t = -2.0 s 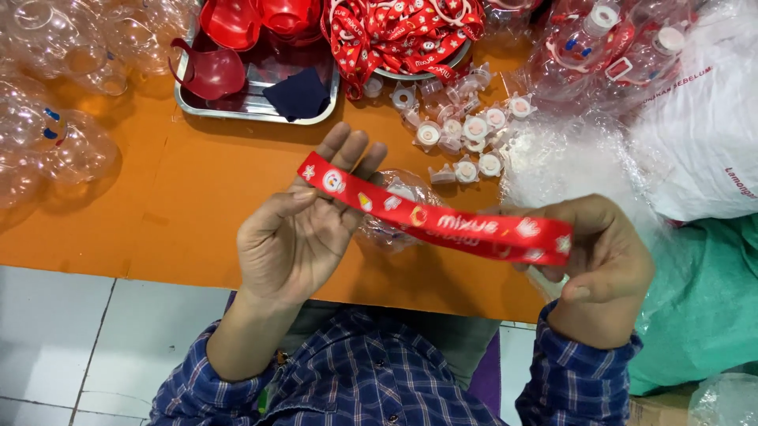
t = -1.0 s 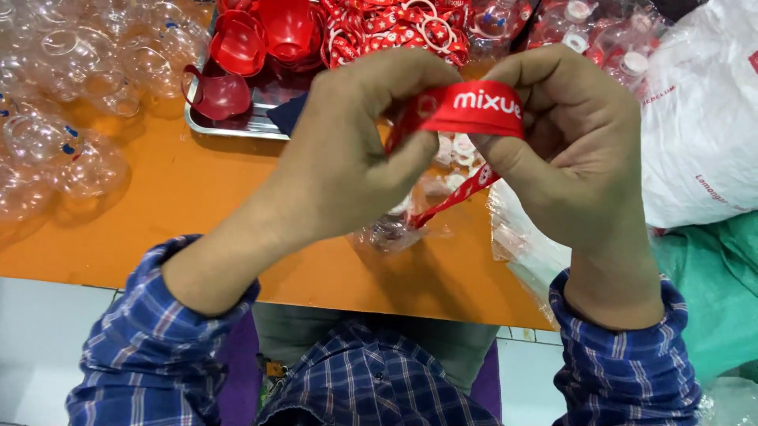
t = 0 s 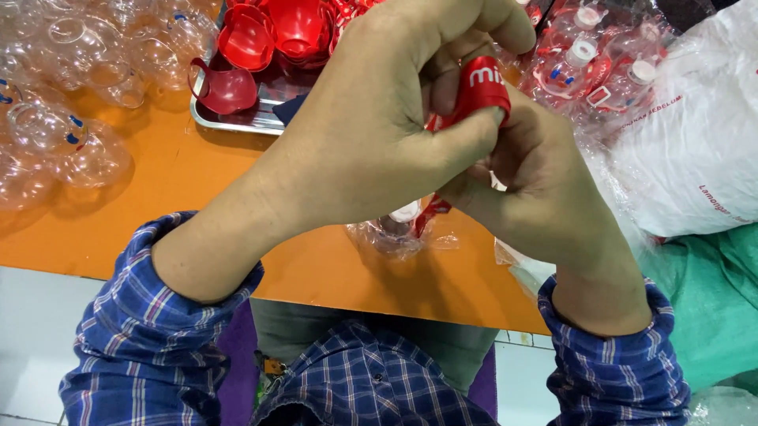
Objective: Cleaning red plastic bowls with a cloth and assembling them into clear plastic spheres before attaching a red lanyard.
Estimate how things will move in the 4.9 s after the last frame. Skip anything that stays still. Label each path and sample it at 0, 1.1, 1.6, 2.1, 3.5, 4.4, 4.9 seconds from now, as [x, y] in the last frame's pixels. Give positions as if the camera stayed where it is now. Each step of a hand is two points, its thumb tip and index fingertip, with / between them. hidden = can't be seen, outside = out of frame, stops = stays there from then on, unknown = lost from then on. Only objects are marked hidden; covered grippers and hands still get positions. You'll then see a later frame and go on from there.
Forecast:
red printed lanyard: [476, 97] [448, 221] [459, 227] [477, 239] [413, 204] [403, 199] [402, 205]
left hand: [471, 112]/[522, 63] [389, 207]/[411, 188] [386, 216]/[394, 201] [388, 214]/[392, 215] [407, 209]/[414, 184] [405, 221]/[410, 174] [394, 229]/[402, 190]
right hand: [431, 174]/[469, 158] [501, 251]/[472, 252] [536, 257]/[505, 257] [550, 243]/[530, 241] [414, 214]/[415, 197] [421, 197]/[414, 182] [417, 228]/[410, 186]

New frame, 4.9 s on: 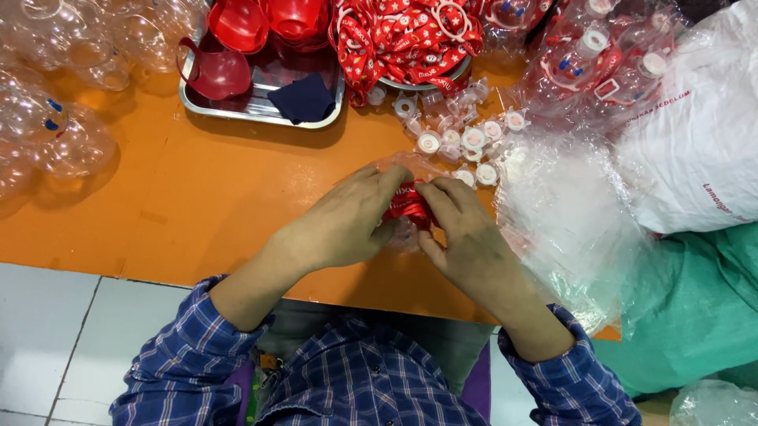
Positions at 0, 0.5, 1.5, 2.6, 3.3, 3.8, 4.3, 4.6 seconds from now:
red printed lanyard: [407, 204] [414, 191] [415, 182] [423, 191] [404, 193] stops
left hand: [399, 228]/[408, 187] [392, 195]/[416, 171] [397, 184]/[424, 165] [393, 191]/[412, 175] [379, 179]/[378, 169] [391, 182]/[400, 183] [395, 181]/[405, 179] [396, 184]/[404, 186]
right hand: [422, 227]/[417, 183] [427, 202]/[424, 186] [430, 187]/[419, 170] [430, 192]/[427, 172] [423, 192]/[415, 179] [413, 210]/[398, 186] [363, 251]/[390, 234] [369, 268]/[400, 251]

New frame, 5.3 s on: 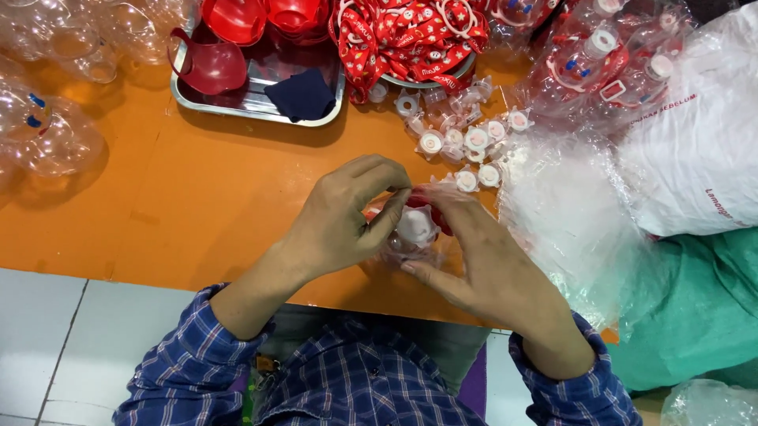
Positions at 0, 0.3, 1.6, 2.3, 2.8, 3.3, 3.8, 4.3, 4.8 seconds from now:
red printed lanyard: [420, 201] [407, 202] [429, 207] [447, 217] [411, 211] [408, 205] [427, 206] [428, 199] [424, 197]
left hand: [404, 193]/[406, 195] [410, 195]/[410, 197] [401, 256]/[403, 231] [400, 250]/[395, 239] [395, 234]/[394, 236] [376, 221]/[372, 225] [402, 247]/[393, 168] [378, 219]/[399, 228] [396, 253]/[399, 230]
right hand: [404, 265]/[416, 189] [400, 271]/[420, 189] [466, 246]/[461, 243] [501, 239]/[509, 229] [415, 257]/[407, 226] [421, 259]/[409, 224] [452, 255]/[492, 162] [461, 230]/[455, 231] [442, 239]/[440, 233]

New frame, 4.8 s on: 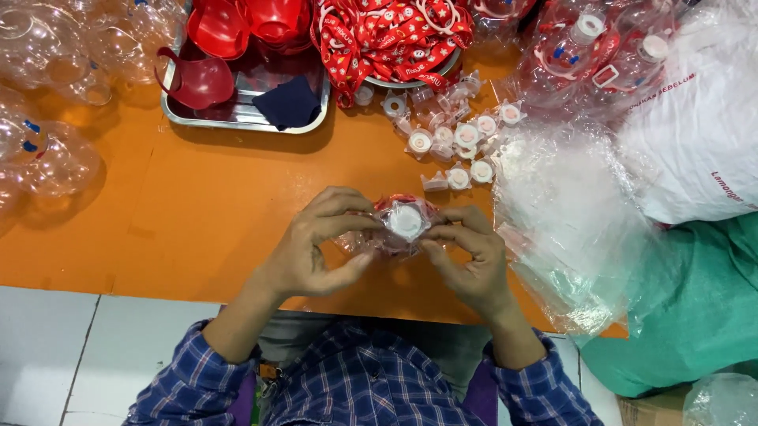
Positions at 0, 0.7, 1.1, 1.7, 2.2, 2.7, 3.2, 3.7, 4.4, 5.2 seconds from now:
red printed lanyard: [403, 200] [406, 197] [516, 103] outside hidden hidden hidden hidden hidden hidden
clear white-capped bottle in plastic bag: [400, 226] [397, 220] [494, 144] [526, 33] [514, 35] [502, 40] [500, 51] stops
bunch of small white bottle caps: [457, 131] [457, 131] [457, 131] [457, 131] [457, 131] [457, 131] [457, 131] [467, 135] [436, 128] [427, 137]
left hand: [375, 257]/[378, 234] [370, 221]/[375, 213] [466, 142]/[482, 109] [505, 17]/outside [501, 7]/outside [488, 18]/[494, 14] [481, 85]/[490, 53] [462, 154]/[457, 126] [424, 185]/[432, 141] [420, 202]/[418, 143]
right hand: [424, 241]/[423, 235] [418, 229]/[430, 204] [532, 161]/[563, 119] [547, 40]/[574, 5] [540, 26]/[549, 12] [535, 30]/[547, 14] [502, 117]/[520, 104] [482, 127]/[479, 125] [432, 129]/[438, 114] [425, 149]/[422, 144]

